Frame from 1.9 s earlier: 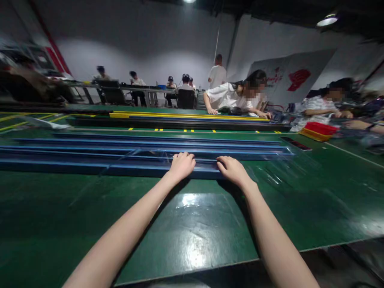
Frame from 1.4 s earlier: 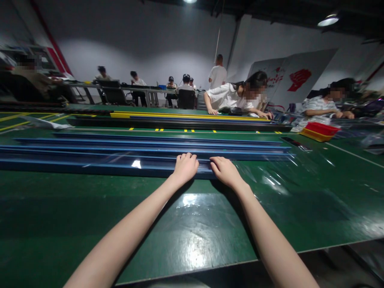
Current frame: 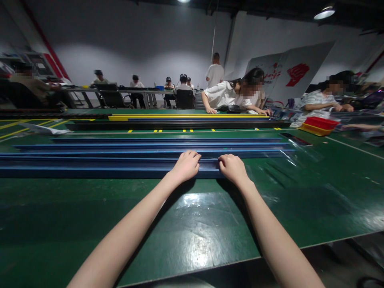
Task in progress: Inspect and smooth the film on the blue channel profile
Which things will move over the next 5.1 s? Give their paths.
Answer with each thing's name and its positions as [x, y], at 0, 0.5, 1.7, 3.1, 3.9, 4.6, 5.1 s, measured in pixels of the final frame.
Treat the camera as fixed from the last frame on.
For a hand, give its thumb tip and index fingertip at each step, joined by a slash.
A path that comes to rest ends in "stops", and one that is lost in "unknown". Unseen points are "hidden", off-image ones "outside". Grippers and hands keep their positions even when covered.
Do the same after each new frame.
clear plastic film strip: [167, 165] [162, 165] [154, 164] [145, 164] [140, 165] [135, 165] [131, 165]
left hand: [197, 163]/[201, 158] [201, 163]/[203, 162] [196, 160]/[196, 163] [204, 163]/[203, 165] [198, 163]/[198, 164] [205, 167]/[208, 164] [196, 160]/[194, 164]
right hand: [221, 161]/[218, 162] [220, 160]/[217, 160] [231, 158]/[226, 159] [225, 161]/[220, 163] [231, 160]/[226, 160] [227, 160]/[222, 160] [230, 160]/[225, 161]

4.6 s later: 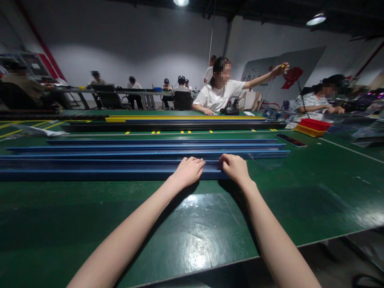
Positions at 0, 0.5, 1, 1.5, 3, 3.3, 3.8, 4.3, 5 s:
clear plastic film strip: [133, 166] [128, 167] [126, 167] [124, 167] [122, 167] stops
left hand: [203, 168]/[206, 165] [194, 162]/[192, 165] [202, 166]/[204, 165] [196, 162]/[195, 165] [199, 164]/[198, 166] [201, 166]/[200, 168] [192, 159]/[190, 162] [201, 166]/[201, 166] [194, 161]/[192, 164]

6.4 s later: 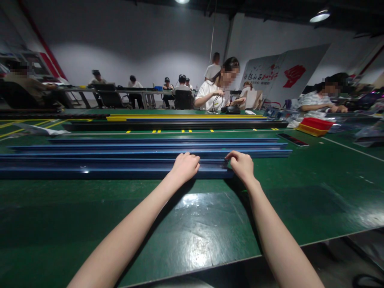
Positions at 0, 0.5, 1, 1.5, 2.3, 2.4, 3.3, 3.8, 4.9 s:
long blue channel profile: [117, 170] [118, 169] [119, 169] [120, 169] [121, 171] [122, 172] [124, 172] stops
left hand: [197, 162]/[195, 165] [195, 161]/[194, 163] [209, 166]/[205, 166] [207, 179]/[211, 164] [210, 180]/[213, 169] [210, 180]/[213, 170] [213, 179]/[214, 171] [214, 178]/[214, 171] [213, 176]/[208, 174]
right hand: [234, 159]/[226, 159] [238, 157]/[229, 156] [240, 158]/[232, 158] [231, 161]/[224, 161] [232, 164]/[229, 166] [232, 164]/[229, 166] [231, 158]/[233, 165] [229, 165]/[232, 170] [229, 166]/[232, 170]

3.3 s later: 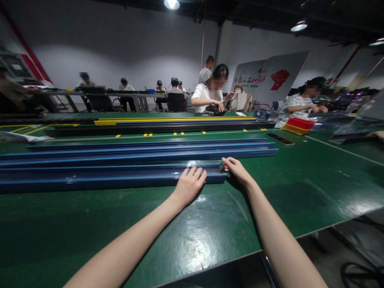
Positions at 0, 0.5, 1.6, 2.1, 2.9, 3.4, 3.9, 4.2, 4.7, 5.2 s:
left hand: [203, 180]/[205, 173] [205, 179]/[205, 173] [204, 178]/[199, 176] stops
right hand: [221, 159]/[224, 165] [219, 166]/[222, 171] [220, 167]/[222, 171] [219, 167]/[222, 172] [221, 169]/[221, 173] stops

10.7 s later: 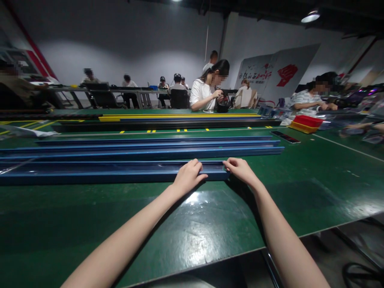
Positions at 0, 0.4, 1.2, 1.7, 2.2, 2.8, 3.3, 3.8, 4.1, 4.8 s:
left hand: [207, 176]/[201, 174] [206, 176]/[200, 174] [207, 176]/[200, 174] [206, 176]/[200, 174] [193, 179]/[191, 175] [193, 179]/[189, 174] [194, 179]/[193, 176] [194, 178]/[192, 178] [194, 178]/[193, 175] [195, 176]/[191, 174]
right hand: [223, 162]/[227, 171] [215, 173]/[222, 174] [215, 171]/[222, 174] [213, 173]/[220, 174] [207, 175]/[211, 175] [208, 175]/[212, 173] [208, 175]/[211, 175] [208, 176]/[206, 173] [208, 175]/[211, 173] [210, 175]/[218, 173]

